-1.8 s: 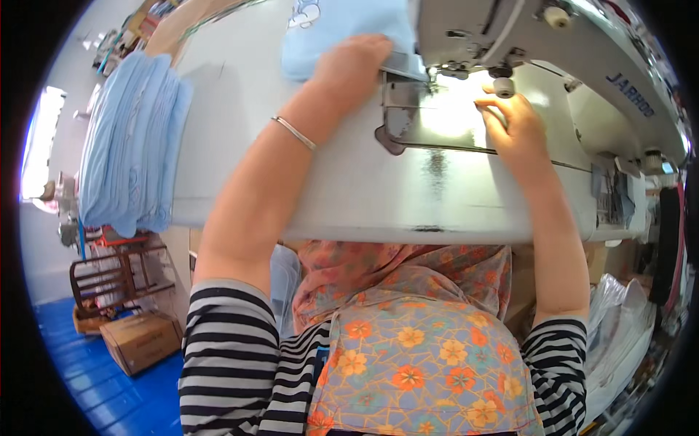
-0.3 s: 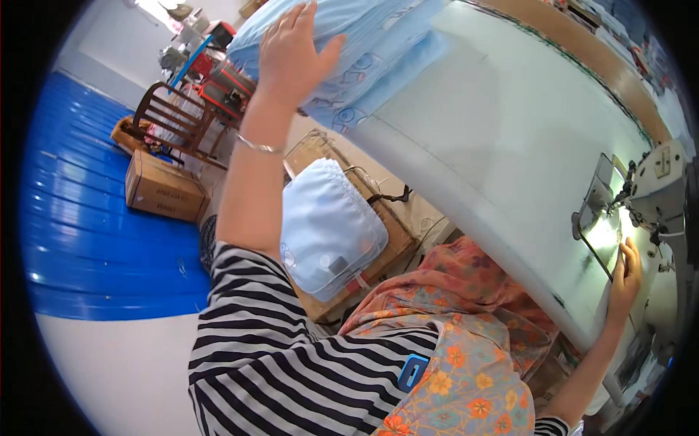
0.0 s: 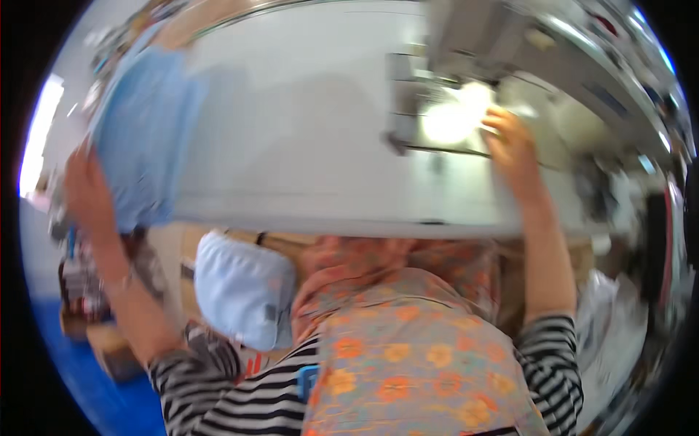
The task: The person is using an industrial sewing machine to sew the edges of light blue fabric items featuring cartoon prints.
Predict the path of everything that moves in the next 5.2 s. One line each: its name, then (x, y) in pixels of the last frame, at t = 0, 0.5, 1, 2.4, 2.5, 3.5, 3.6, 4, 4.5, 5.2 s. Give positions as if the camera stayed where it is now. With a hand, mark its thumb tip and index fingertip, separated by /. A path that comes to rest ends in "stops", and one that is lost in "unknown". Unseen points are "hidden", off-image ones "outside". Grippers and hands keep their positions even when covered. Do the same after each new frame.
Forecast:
light blue puppy-print cloth: (137, 125) (332, 150) (310, 154) (308, 156) (310, 154) (322, 131) (324, 131) (323, 130) (326, 115) (325, 108)
small gray fabric patch: hidden (572, 177) (489, 147) (414, 120) (415, 119) hidden hidden hidden hidden (415, 77)
left hand: (93, 159)/(93, 148) (389, 232)/(402, 205) (400, 144)/(401, 119) (414, 143)/(412, 124) (413, 144)/(411, 125) (419, 130)/(422, 115) (418, 125)/(423, 112) (412, 134)/(421, 120) (409, 115)/(418, 104) (412, 110)/(419, 98)
right hand: (493, 138)/(485, 122) (574, 178)/(577, 167) (501, 152)/(494, 145) (447, 176)/(436, 158) (441, 190)/(429, 169) (444, 154)/(437, 145) (445, 153)/(437, 143) (447, 160)/(438, 149) (446, 150)/(436, 134) (447, 151)/(437, 132)

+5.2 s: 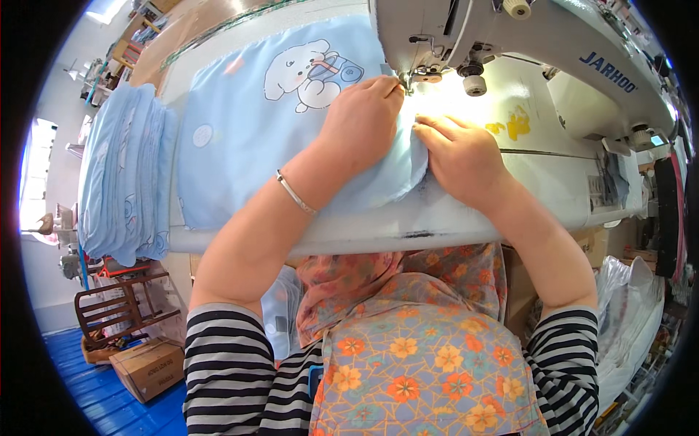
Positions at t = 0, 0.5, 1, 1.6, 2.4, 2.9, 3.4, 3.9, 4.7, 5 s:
light blue puppy-print cloth: (295, 122) (363, 217) (400, 241) (398, 236) (527, 180) (491, 141) (488, 126) (488, 121) (329, 53) (330, 46)
small gray fabric patch: (389, 72) (396, 85) hidden hidden (397, 106) (390, 98) hidden hidden hidden hidden
left hand: (390, 109)/(397, 94) (377, 113)/(392, 99) (396, 128)/(402, 109) (393, 116)/(399, 96) (378, 140)/(385, 115) (405, 149)/(407, 122) (402, 124)/(400, 101) (400, 121)/(399, 96) (385, 112)/(392, 95) (379, 103)/(389, 84)
right hand: (434, 149)/(420, 129) (489, 169)/(473, 163) (521, 203)/(508, 191) (517, 197)/(506, 184) (618, 215)/(630, 195) (506, 222)/(492, 191) (517, 202)/(502, 183) (515, 196)/(501, 177) (465, 118)/(455, 97) (465, 115)/(455, 95)

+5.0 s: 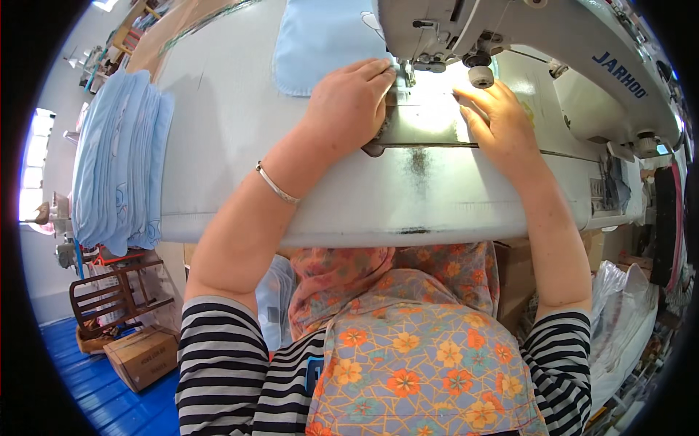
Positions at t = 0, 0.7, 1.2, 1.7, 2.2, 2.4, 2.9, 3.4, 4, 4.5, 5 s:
light blue puppy-print cloth: (331, 33) (327, 30) (310, 24) (255, 237) (224, 300) (239, 289) (272, 305) stops
light blue cartoon-print cloth: hidden hidden hidden hidden hidden hidden (109, 160) (227, 141) (309, 144) (294, 151) (274, 155)
small gray fabric patch: hidden (393, 76) (374, 61) (260, 329) (276, 312) stops
small gray fabric patch: hidden hidden hidden hidden hidden hidden hidden hidden (609, 167) (616, 166) (386, 115)
left hand: (379, 92)/(391, 73) (369, 87)/(379, 63) (339, 61)/(353, 51) (253, 329)/(250, 308) (259, 321)/(253, 310) (276, 313)/(265, 305) (99, 173)/(93, 168) (277, 221)/(294, 189) (371, 225)/(385, 196) (349, 183)/(360, 155) (384, 137)/(389, 112)
right hand: (468, 109)/(459, 88) (471, 106)/(465, 86) (470, 108)/(466, 89) (492, 94)/(482, 76) (499, 89)/(490, 74) (501, 91)/(493, 77) (505, 112)/(496, 96) (594, 172)/(596, 159) (610, 162)/(612, 154) (614, 173)/(620, 167) (409, 158)/(398, 143)

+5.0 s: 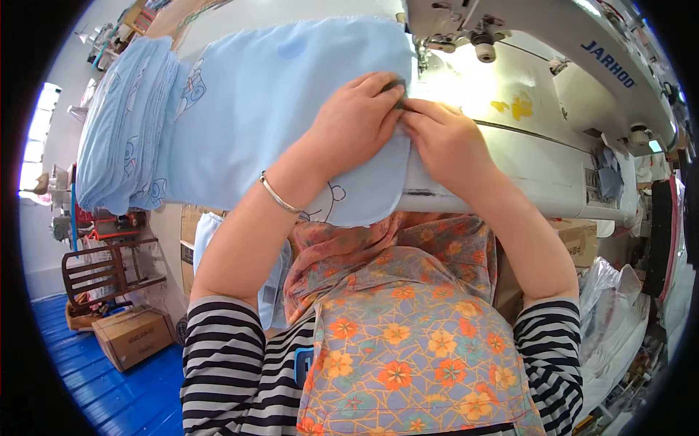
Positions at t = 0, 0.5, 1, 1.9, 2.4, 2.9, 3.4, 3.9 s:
light blue cartoon-print cloth: (289, 120) (290, 124) (290, 120) (305, 104) (307, 100) (307, 87) (307, 82) (297, 76)
small gray fabric patch: (396, 92) (403, 98) (403, 100) hidden hidden (403, 48) (405, 46) hidden
left hand: (394, 111)/(400, 90) (397, 112)/(400, 94) (397, 115)/(401, 97) (413, 99)/(414, 84) (407, 100)/(413, 88) (398, 86)/(408, 75) (398, 79)/(409, 70) (393, 69)/(406, 64)
right hand: (416, 132)/(406, 117) (435, 163)/(426, 142) (413, 163)/(401, 144) (437, 137)/(428, 128) (438, 138)/(431, 129) (439, 122)/(427, 111) (438, 120)/(425, 107) (410, 140)/(395, 129)

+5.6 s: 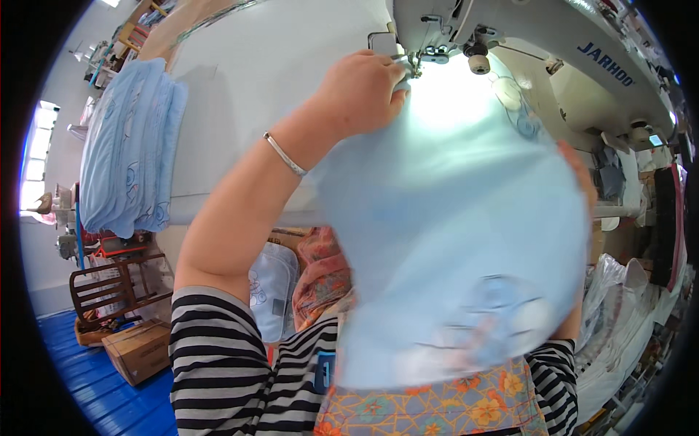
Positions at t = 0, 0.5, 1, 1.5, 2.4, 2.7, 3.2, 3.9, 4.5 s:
light blue cartoon-print cloth: (453, 223) (485, 147) (492, 131) (493, 115) (495, 108) (470, 85) (341, 42) (334, 35) (333, 30)
small gray fabric patch: (403, 78) (396, 70) (395, 74) (394, 62) hidden hidden (386, 80) (385, 61) (394, 63)
left hand: (392, 92)/(395, 77) (417, 130)/(410, 89) (421, 138)/(409, 101) (414, 123)/(401, 85) (410, 115)/(399, 79) (402, 102)/(395, 66) (412, 132)/(396, 90) (404, 102)/(392, 73) (367, 79)/(381, 64)
right hand: (569, 171)/(562, 154) (515, 133)/(500, 91) (530, 205)/(509, 178) (539, 174)/(517, 148) (541, 159)/(516, 132) (525, 72)/(503, 44) (483, 94)/(469, 83) (480, 88)/(473, 76) (483, 88)/(484, 78)

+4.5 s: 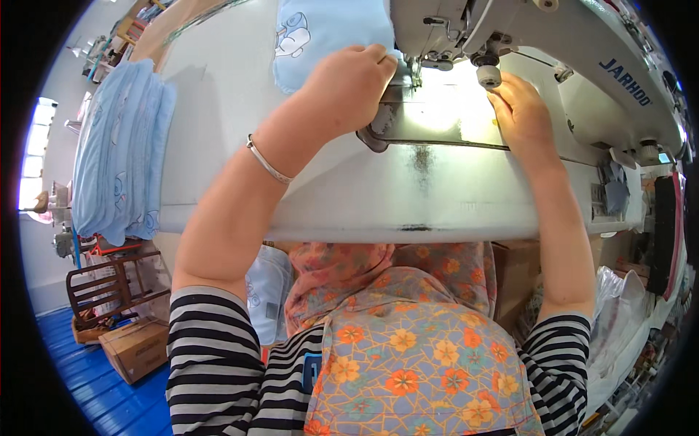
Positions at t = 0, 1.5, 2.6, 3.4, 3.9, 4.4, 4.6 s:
light blue cartoon-print cloth: (333, 27) (232, 284) (257, 291) stops
light blue puppy-print cloth: hidden hidden (112, 148) (302, 147) (299, 147) (294, 151) (288, 149)
small gray fabric patch: (398, 68) (266, 308) (270, 320) stops
small gray fabric patch: hidden hidden hidden hidden (609, 181) (593, 162) (563, 146)
left hand: (368, 82)/(383, 66) (276, 305)/(258, 292) (76, 170)/(75, 158) (371, 227)/(386, 201) (377, 224)/(389, 199) (379, 154)/(385, 127) (374, 157)/(378, 130)
right hand: (492, 96)/(493, 86) (520, 85)/(512, 70) (513, 117)/(506, 101) (601, 190)/(606, 180) (605, 188)/(609, 175) (603, 171)/(603, 155) (598, 168)/(598, 153)

